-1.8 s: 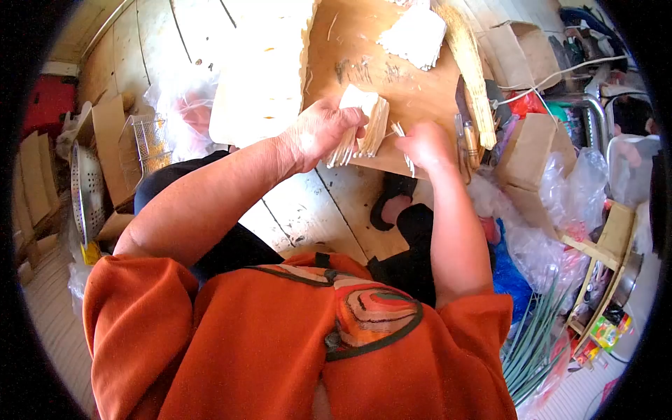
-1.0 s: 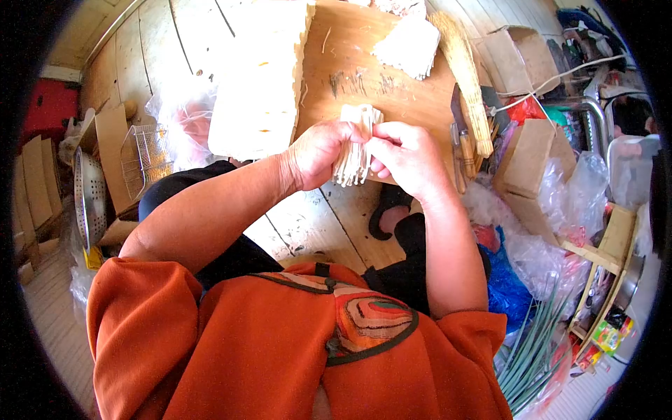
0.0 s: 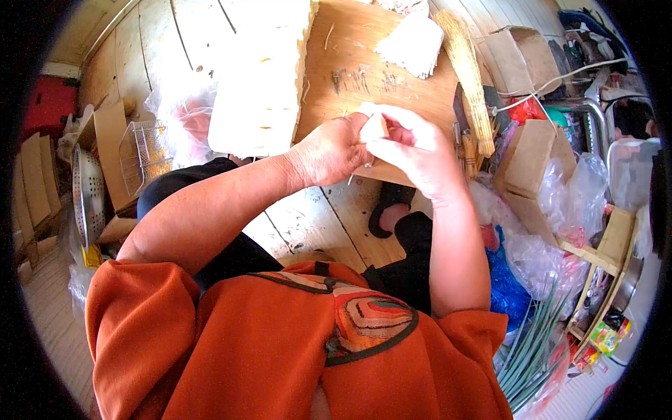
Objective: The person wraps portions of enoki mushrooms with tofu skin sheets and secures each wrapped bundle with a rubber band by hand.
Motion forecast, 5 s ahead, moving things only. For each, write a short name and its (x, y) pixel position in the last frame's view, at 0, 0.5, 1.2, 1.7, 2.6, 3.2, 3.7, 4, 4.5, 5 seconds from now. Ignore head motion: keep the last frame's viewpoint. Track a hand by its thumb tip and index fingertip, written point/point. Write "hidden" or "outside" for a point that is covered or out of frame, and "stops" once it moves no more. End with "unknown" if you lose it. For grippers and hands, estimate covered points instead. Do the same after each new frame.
enoki mushroom bundle: (368, 136) (362, 155) (363, 146) (369, 154) (373, 140) (364, 127) (362, 120) (359, 117) (352, 110) (356, 124)
yellow rubber band: hidden hidden hidden hidden hidden (429, 138) (429, 138) (407, 124) (386, 122) (386, 122)
left hand: (379, 153)/(375, 139) (387, 168)/(385, 164) (374, 171)/(381, 127) (390, 191)/(407, 139) (378, 165)/(379, 154) (387, 136)/(372, 142) (386, 131)/(373, 135) (388, 128)/(379, 132) (377, 122)/(368, 128) (379, 135)/(367, 138)
right hand: (371, 141)/(371, 114) (374, 145)/(373, 138) (381, 136)/(385, 131) (382, 150)/(384, 140) (372, 136)/(374, 128) (460, 100)/(459, 93) (442, 130)/(446, 134) (405, 119)/(404, 121) (405, 127)/(396, 122) (400, 117)/(391, 103)

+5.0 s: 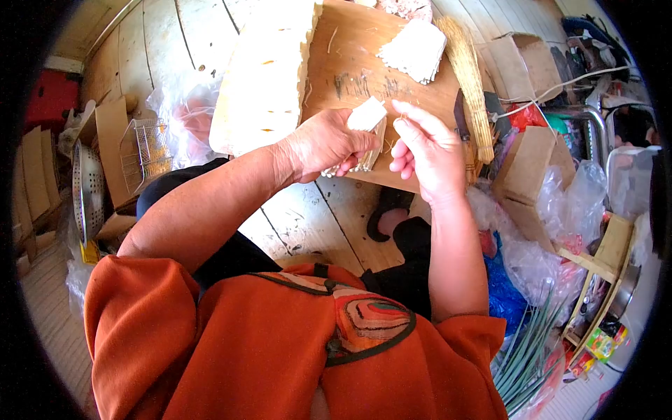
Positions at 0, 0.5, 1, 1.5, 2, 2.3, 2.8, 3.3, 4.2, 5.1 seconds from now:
enoki mushroom bundle: (357, 129) (358, 138) (368, 137) (372, 158) (353, 120) (274, 100) (268, 101) (273, 104) hidden hidden
thick enoki mushroom cluster: (373, 147) (373, 147) (373, 147) (373, 147) (373, 147) (373, 147) (373, 147) (373, 147) (371, 130) (348, 108)
left hand: (380, 141)/(367, 143) (379, 154)/(368, 155) (380, 162)/(371, 160) (371, 183)/(365, 147) (355, 154)/(355, 117) (266, 106)/(272, 90) (258, 109)/(270, 96) (260, 106)/(268, 98) (370, 126)/(366, 122) (354, 113)/(350, 111)
right hand: (401, 123)/(393, 109) (391, 125)/(386, 109) (372, 145)/(378, 113) (369, 171)/(366, 147) (390, 137)/(396, 112) (364, 160)/(365, 138) (351, 172)/(351, 151) (388, 151)/(395, 140) (375, 133)/(386, 129) (400, 141)/(408, 136)

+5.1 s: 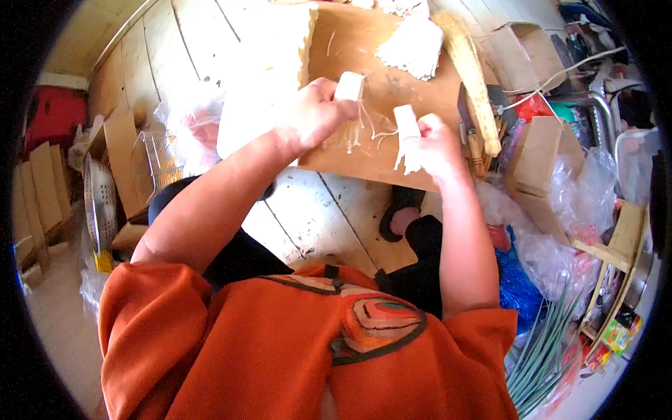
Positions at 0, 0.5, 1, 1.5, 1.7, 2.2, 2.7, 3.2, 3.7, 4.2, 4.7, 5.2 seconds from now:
thick enoki mushroom cluster: (346, 107) (358, 110) (399, 146) (397, 150) (401, 148) (401, 147) (402, 146) (408, 129) (359, 111) (361, 124) (329, 97) (343, 117)
small enoki mushroom clump: (407, 136) (389, 149) (389, 152) stops
thin enoki mushroom sprig: hidden hidden hidden hidden hidden hidden hidden hidden hidden hidden (399, 129) (409, 147)
left hand: (354, 112)/(351, 111) (373, 97)/(376, 109) (403, 169)/(394, 172) (395, 170)/(389, 169) (396, 167)/(388, 163) (391, 170)/(384, 162) (386, 176)/(392, 160) (397, 164)/(388, 132) (365, 103)/(380, 106) (375, 119)/(380, 112) (347, 104)/(343, 107) (350, 127)/(355, 122)
right hand: (404, 138)/(411, 132) (398, 140)/(408, 133) (384, 139)/(387, 125) (387, 137)/(386, 123) (389, 135)/(385, 113) (388, 132)/(384, 111) (379, 140)/(379, 136) (387, 124)/(384, 122) (380, 122)/(382, 122) (374, 133)/(377, 132) (398, 136)/(401, 141) (408, 145)/(409, 152)

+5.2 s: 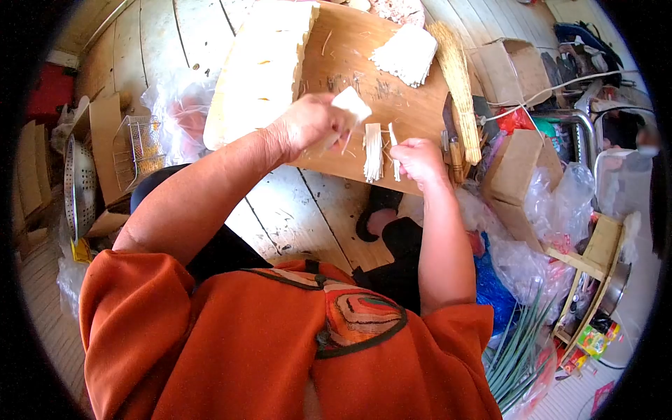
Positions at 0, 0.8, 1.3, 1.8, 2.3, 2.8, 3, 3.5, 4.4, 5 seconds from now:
thick enoki mushroom cluster: (340, 118) (354, 140) (348, 134) (358, 147) (368, 145) (353, 127) (349, 121) (346, 116) (350, 130) (345, 132)
yellow rubber band: hidden hidden hidden hidden hidden (418, 145) (418, 145) (409, 146) (378, 135) (383, 132)
left hand: (341, 127)/(346, 123) (367, 147)/(370, 146) (372, 154)/(371, 140) (382, 161)/(381, 153) (375, 166)/(370, 148) (381, 130)/(371, 134) (376, 124)/(363, 125) (370, 118)/(358, 124) (374, 134)/(369, 134) (371, 135)/(361, 138)
right hand: (394, 148)/(394, 155) (375, 145)/(383, 144) (388, 131)/(389, 122) (374, 147)/(374, 128) (370, 144)/(368, 132) (439, 114)/(436, 109) (428, 138)/(428, 137) (406, 143)/(408, 143) (379, 139)/(377, 131) (397, 127)/(389, 111)

